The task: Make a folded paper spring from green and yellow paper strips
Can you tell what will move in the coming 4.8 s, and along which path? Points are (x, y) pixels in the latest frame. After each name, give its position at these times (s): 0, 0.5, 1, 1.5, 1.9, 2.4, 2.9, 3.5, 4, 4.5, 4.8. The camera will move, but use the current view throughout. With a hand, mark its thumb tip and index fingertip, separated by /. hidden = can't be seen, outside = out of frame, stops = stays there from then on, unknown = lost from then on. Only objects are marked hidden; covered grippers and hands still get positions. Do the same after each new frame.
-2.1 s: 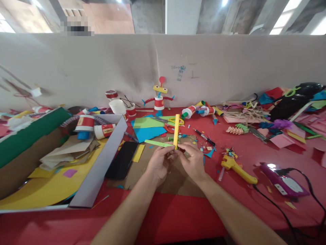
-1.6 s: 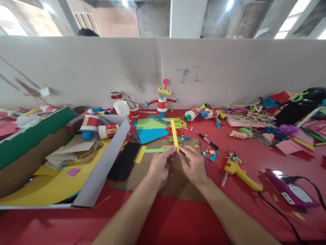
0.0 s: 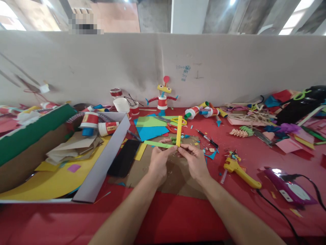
left hand: (177, 146)/(172, 141) (180, 147)/(178, 145) (180, 149)/(178, 146) (178, 147)/(178, 147) (178, 148)/(177, 146) (179, 147)/(176, 147) (177, 145)/(176, 143) (178, 146)/(178, 143) (179, 147)/(177, 149) (176, 146)/(174, 146) (177, 145)/(176, 145)

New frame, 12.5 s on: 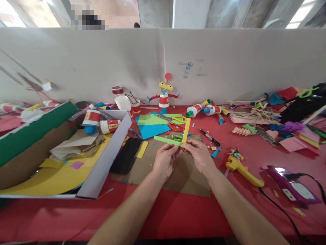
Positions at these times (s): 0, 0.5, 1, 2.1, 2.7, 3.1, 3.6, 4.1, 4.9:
green and yellow folded paper strips: (182, 144) (182, 145) (181, 144) (179, 143) (180, 144) (177, 144) (173, 143) (180, 144) (179, 144)
left hand: (180, 146)/(178, 145) (180, 149)/(178, 145) (181, 145)/(178, 144) (179, 144)/(177, 141) (182, 147)/(183, 143) (178, 145)/(180, 144) (172, 143)/(173, 143) (179, 146)/(180, 145) (178, 145)/(178, 144)
right hand: (183, 144)/(181, 145) (182, 145)/(182, 146) (182, 146)/(179, 144) (181, 145)/(179, 141) (183, 146)/(180, 141) (185, 143)/(183, 150) (201, 136)/(194, 136) (183, 143)/(181, 148) (180, 147)/(179, 144)

